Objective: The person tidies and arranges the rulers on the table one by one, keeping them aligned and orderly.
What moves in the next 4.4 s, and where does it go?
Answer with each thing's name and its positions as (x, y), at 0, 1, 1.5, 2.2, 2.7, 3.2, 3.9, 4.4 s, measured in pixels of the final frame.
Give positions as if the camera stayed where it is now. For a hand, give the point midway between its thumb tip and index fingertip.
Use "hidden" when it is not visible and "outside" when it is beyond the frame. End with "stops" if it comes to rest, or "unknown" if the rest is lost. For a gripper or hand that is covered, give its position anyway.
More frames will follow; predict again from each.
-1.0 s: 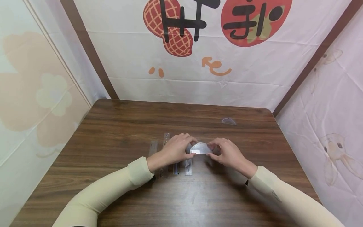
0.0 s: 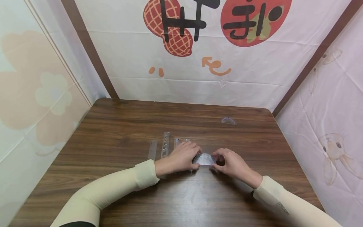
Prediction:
left hand: (193, 159) (194, 164) (194, 164) (194, 163) (197, 155) (199, 143) (205, 131) (212, 126)
right hand: (204, 161) (204, 165) (205, 166) (204, 165) (205, 160) (210, 147) (219, 134) (225, 128)

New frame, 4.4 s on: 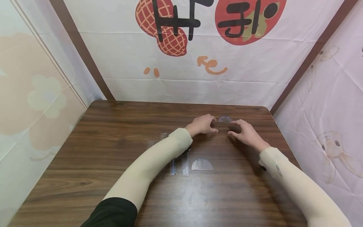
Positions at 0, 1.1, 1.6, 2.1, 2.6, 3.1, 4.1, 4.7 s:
right hand: (222, 128) (224, 121) (222, 121) (221, 121) (220, 121) (220, 122) (218, 122) (215, 123)

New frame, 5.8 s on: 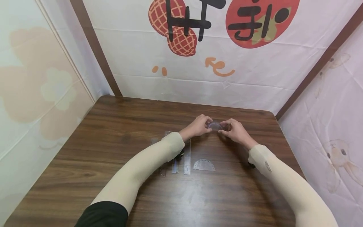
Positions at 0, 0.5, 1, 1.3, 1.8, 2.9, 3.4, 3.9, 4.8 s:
purple-tinted protractor: (215, 126) (214, 132) (214, 138) (215, 142) (216, 149) (226, 162) (226, 165) stops
left hand: (205, 126) (203, 131) (204, 138) (203, 143) (204, 149) (212, 162) stops
right hand: (212, 128) (211, 133) (213, 139) (213, 144) (215, 150) (224, 164) stops

